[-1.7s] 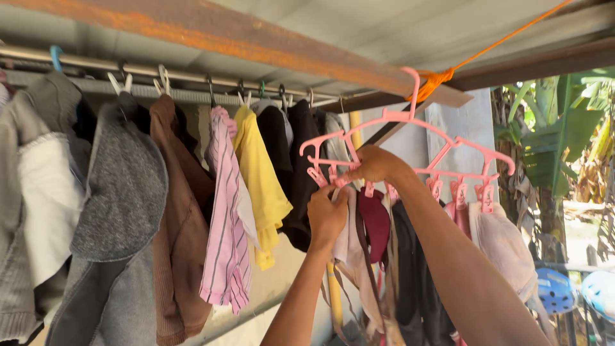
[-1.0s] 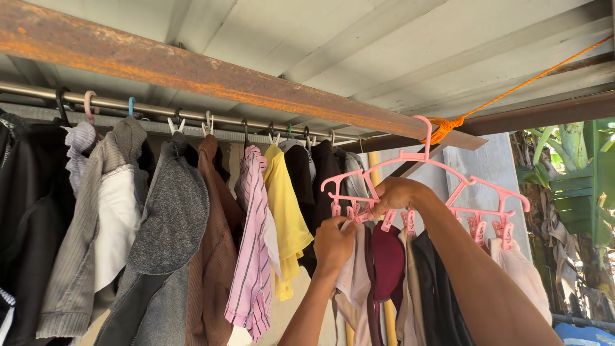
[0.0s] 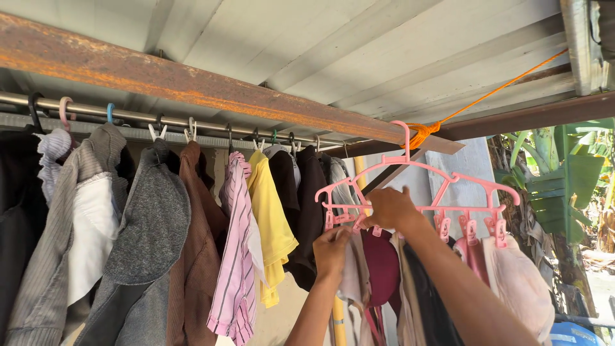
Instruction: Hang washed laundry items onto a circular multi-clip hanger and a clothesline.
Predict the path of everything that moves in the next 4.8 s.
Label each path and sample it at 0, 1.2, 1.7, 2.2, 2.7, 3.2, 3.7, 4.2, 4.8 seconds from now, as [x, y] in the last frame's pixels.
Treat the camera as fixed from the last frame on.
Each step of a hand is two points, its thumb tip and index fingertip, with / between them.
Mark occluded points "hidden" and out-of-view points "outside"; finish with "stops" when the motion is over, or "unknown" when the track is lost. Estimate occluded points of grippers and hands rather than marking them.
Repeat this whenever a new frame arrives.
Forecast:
navy bra with pink trim: hidden hidden hidden hidden outside outside outside outside [440, 326]
left hand: [347, 231]/[349, 229] outside outside outside outside outside outside outside outside
right hand: [363, 233]/[370, 208] outside outside outside outside outside outside outside outside

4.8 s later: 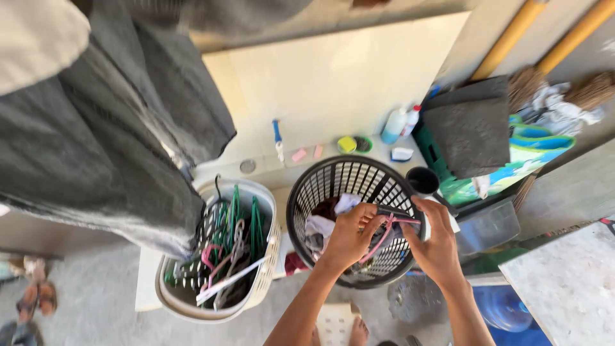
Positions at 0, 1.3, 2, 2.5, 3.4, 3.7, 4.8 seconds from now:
navy bra with pink trim: [389, 221] outside outside outside outside outside hidden
left hand: [385, 220]/[382, 215] outside outside outside outside outside [323, 154]/[316, 140]
right hand: [407, 226]/[414, 200] outside outside outside outside outside [363, 140]/[364, 127]

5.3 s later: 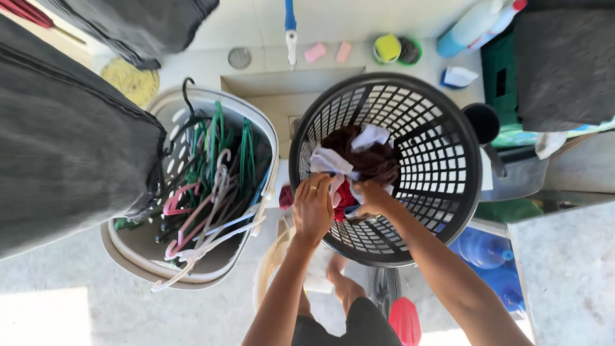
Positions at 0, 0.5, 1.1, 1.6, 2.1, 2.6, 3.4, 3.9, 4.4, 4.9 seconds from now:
lavender sports bra with lettered band: hidden hidden [333, 198] [333, 198] [379, 172] [394, 164] stops
black round laundry basket: [385, 169] [374, 167] [377, 166] [379, 163] [373, 162] [381, 162] [385, 166] [389, 161] [388, 163] [387, 166]
pale lilac garment: [332, 161] [361, 152] [344, 148] [344, 148] [344, 148] [335, 181] [366, 192] [366, 192] [366, 192] [355, 210]
dark brown garment: [365, 157] [393, 166] hidden hidden hidden [341, 156] [346, 183] [340, 173] stops
red cloth: [344, 199] [344, 199] [398, 169] [377, 177] stops
pink and grey sock: [336, 185] [336, 185] [373, 164] [372, 150] [372, 150] [372, 150] [372, 150] [376, 152] [378, 152] [375, 163]
small lavender-white cloth: [370, 137] [370, 137] [370, 137] [370, 137] [370, 137] [370, 137] [370, 137] [360, 156] [363, 138] [363, 138]
left hand: [327, 190]/[330, 179] [327, 202]/[331, 190] [321, 208]/[328, 190] [318, 206]/[328, 188] [319, 208]/[327, 190] [319, 205]/[327, 191] [318, 211]/[327, 192] [321, 206]/[330, 190] [316, 207]/[326, 190] [313, 213]/[323, 194]
right hand: [360, 211]/[355, 189] [420, 154]/[422, 144] [392, 172]/[393, 160] [342, 189]/[344, 175] [411, 175]/[414, 163] [349, 191]/[350, 172] [323, 210]/[328, 204] [354, 188]/[359, 168] [384, 147]/[385, 133] [324, 205]/[325, 198]

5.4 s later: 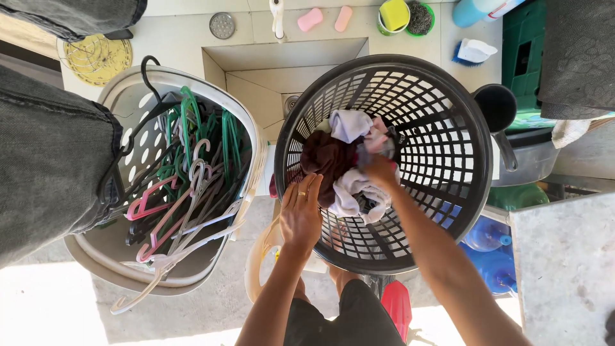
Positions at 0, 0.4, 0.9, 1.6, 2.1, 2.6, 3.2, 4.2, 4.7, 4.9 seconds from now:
lavender sports bra with lettered band: [377, 156] [326, 157] [340, 179] [494, 225] [410, 218] [428, 241] [430, 244] outside hidden hidden
black round laundry basket: [383, 164] [385, 164] [399, 188] [460, 306] stops
left hand: [309, 198]/[317, 173] [308, 202]/[317, 176] [317, 191]/[323, 167] [317, 185]/[325, 172] [325, 178]/[329, 169] [357, 209]/[362, 183] [430, 226]/[420, 209] [573, 179]/outside unknown
right hand: [359, 168]/[363, 161] [350, 172]/[345, 171] [329, 191]/[330, 179] [501, 199]/[492, 202] [414, 209]/[416, 212] [486, 196]/[480, 183] [439, 189]/[399, 178] outside unknown

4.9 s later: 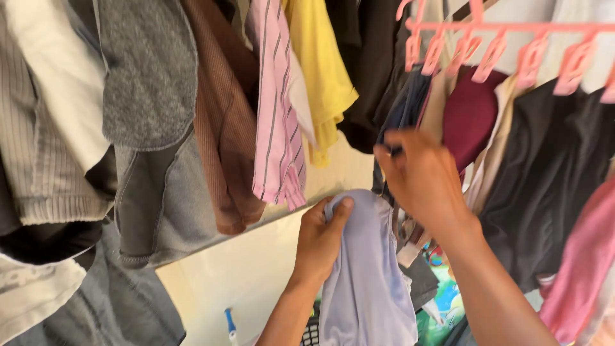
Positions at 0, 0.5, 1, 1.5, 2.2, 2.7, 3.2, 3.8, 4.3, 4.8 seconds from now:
pink multi-clip hanger: [504, 29] [475, 43] [471, 48] [482, 57] [507, 99] hidden hidden hidden hidden hidden
lavender sports bra with lettered band: [365, 274] [351, 214] [348, 203] [369, 212] [399, 186] hidden hidden hidden hidden hidden
black round laundry basket: [311, 332] [311, 332] [311, 332] [311, 332] [311, 332] [311, 332] [311, 332] [336, 337] [321, 345] outside
left hand: [349, 200]/[355, 202] [332, 127]/[337, 135] [343, 123]/[344, 123] [343, 120]/[345, 121] [372, 241]/[359, 221] [360, 344]/[355, 334] outside outside outside outside
right hand: [379, 153]/[391, 140] [348, 84]/[360, 87] [343, 93]/[353, 94] [347, 116]/[359, 78] [389, 274]/[390, 259] [406, 345]/[400, 329] outside outside outside outside

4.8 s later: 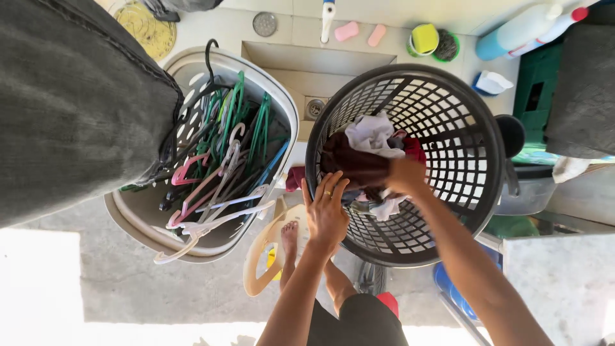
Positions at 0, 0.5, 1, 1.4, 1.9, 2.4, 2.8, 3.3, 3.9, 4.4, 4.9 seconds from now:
black round laundry basket: [406, 165] [431, 171] [448, 170] [457, 176] [479, 196] [512, 201] [567, 229] [579, 254] [554, 248] [545, 248] [574, 211]
pale lilac garment: [373, 136] [373, 136] [373, 136] [368, 188] [400, 163] stops
dark brown garment: [356, 163] [390, 158] [373, 180] [357, 159] [386, 189] stops
left hand: [337, 207]/[345, 182] [338, 210]/[347, 183] [340, 210]/[351, 181] [343, 206]/[353, 181] [352, 208]/[366, 182] [366, 201]/[380, 185] [366, 202]/[382, 186] [391, 212]/[392, 196] [376, 194]/[382, 186] [375, 194]/[391, 189] [407, 153]/[403, 130]
right hand: [390, 184]/[397, 177] [443, 171]/[437, 164] [380, 181]/[408, 142] [381, 228]/[370, 212] [439, 223]/[449, 211] [440, 230]/[451, 223] [448, 236]/[463, 228] [435, 231]/[450, 219] [446, 229]/[466, 220] [450, 225]/[487, 222] [474, 218]/[508, 212]

